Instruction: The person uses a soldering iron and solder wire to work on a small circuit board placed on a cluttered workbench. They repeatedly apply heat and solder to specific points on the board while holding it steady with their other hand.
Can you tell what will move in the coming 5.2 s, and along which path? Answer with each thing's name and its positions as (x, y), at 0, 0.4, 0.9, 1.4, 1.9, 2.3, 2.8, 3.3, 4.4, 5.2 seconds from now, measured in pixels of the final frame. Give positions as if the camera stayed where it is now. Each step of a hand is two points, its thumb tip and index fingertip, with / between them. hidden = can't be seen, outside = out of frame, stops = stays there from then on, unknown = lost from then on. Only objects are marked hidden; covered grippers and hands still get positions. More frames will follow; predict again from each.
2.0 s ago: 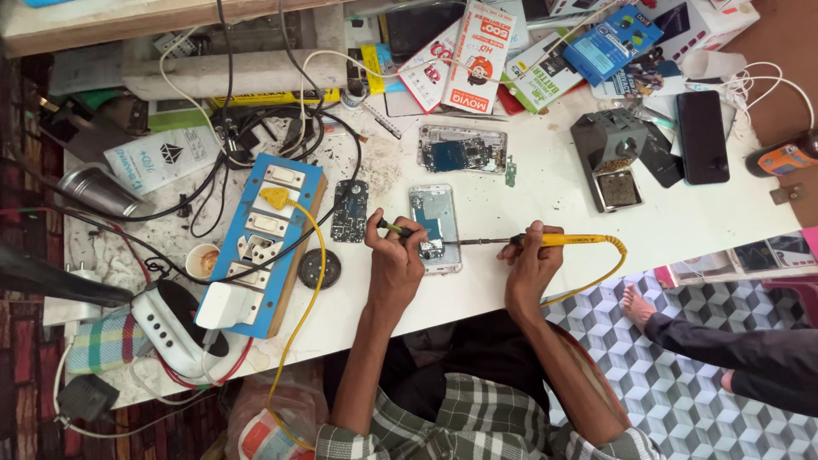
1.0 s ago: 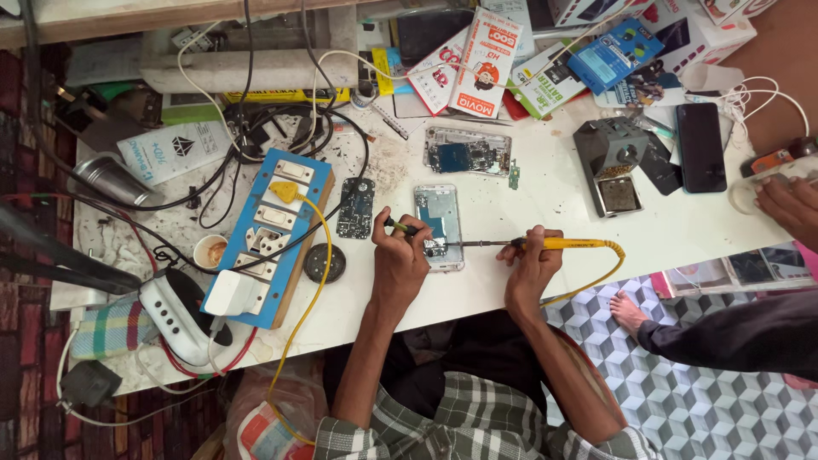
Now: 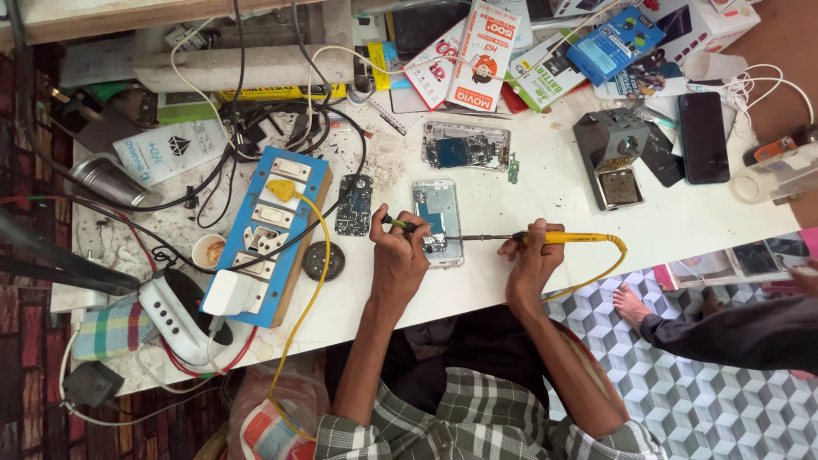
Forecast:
yellow soldering iron: (546, 236) (546, 236) (545, 235) (541, 237) (530, 245) (531, 248) (535, 245) (535, 245) (538, 238) (540, 237)
right hand: (542, 219)/(532, 233) (542, 221)/(532, 234) (539, 219)/(532, 232) (536, 222)/(528, 237) (509, 236)/(512, 236) (513, 233)/(513, 239) (519, 230)/(518, 237) (518, 230)/(515, 238) (529, 223)/(526, 235) (532, 222)/(526, 231)

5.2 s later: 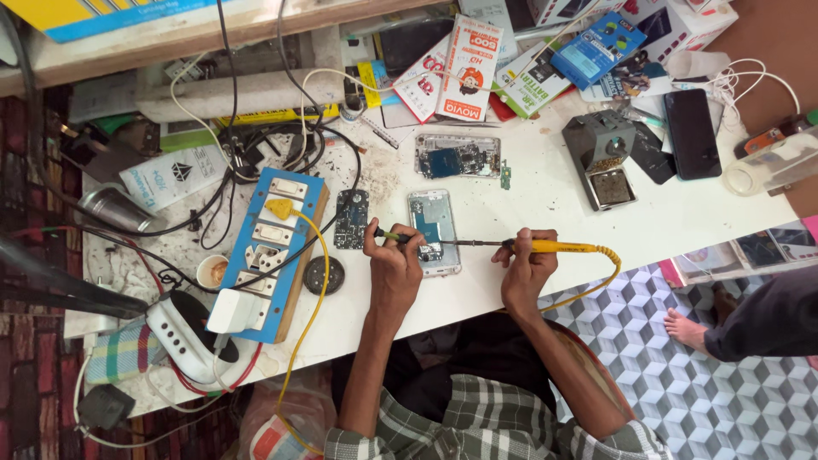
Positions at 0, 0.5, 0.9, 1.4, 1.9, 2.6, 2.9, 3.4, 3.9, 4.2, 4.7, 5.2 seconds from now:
yellow soldering iron: (536, 245) (555, 240) (568, 237) (577, 241) (585, 240) (553, 227) (536, 226) (523, 229) (523, 231) (523, 233) (515, 230) (514, 231)
green and black screwdriver: (395, 236) (382, 198) (420, 188) hidden hidden hidden (374, 207) (384, 221) (380, 231) (387, 236) (342, 218) (360, 217)
opened white phone with blue circuit board: (435, 233) (439, 234) (441, 234) (424, 248) (428, 254) (426, 236) (413, 227) (413, 234) (409, 237) (412, 240) (408, 241) (417, 241)
left hand: (413, 237)/(382, 221) (399, 191)/(361, 171) (436, 223)/(415, 175) (399, 249)/(380, 229) (406, 253)/(429, 216) (421, 243)/(394, 211) (388, 207)/(381, 189) (396, 211)/(401, 198) (397, 244)/(373, 223) (394, 246)/(380, 237) (352, 212)/(366, 203) (371, 213)/(383, 201)
right hand: (526, 231)/(522, 240) (552, 225)/(540, 233) (569, 221)/(551, 234) (578, 220)/(562, 232) (584, 224)/(566, 234) (545, 217)/(539, 221) (525, 212)/(520, 216) (510, 218)/(508, 223) (510, 217)/(507, 226) (507, 218)/(504, 226) (499, 220)/(498, 226) (496, 221)/(497, 225)

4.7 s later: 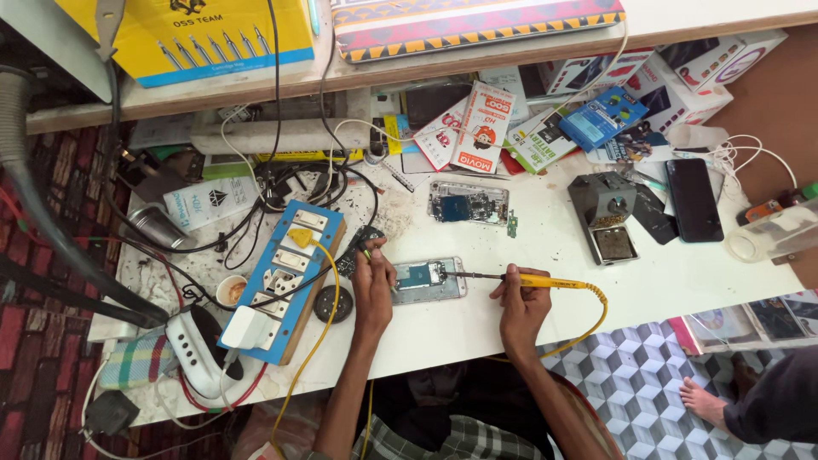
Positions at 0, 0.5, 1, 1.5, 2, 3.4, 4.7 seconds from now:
green and black screwdriver: (367, 254) (383, 255) (386, 256) (391, 257) stops
left hand: (376, 249)/(390, 243) (393, 252)/(405, 243) (396, 251)/(397, 239) (402, 256)/(401, 239) (402, 255)/(400, 239) (402, 256)/(403, 251) (406, 257)/(402, 253)

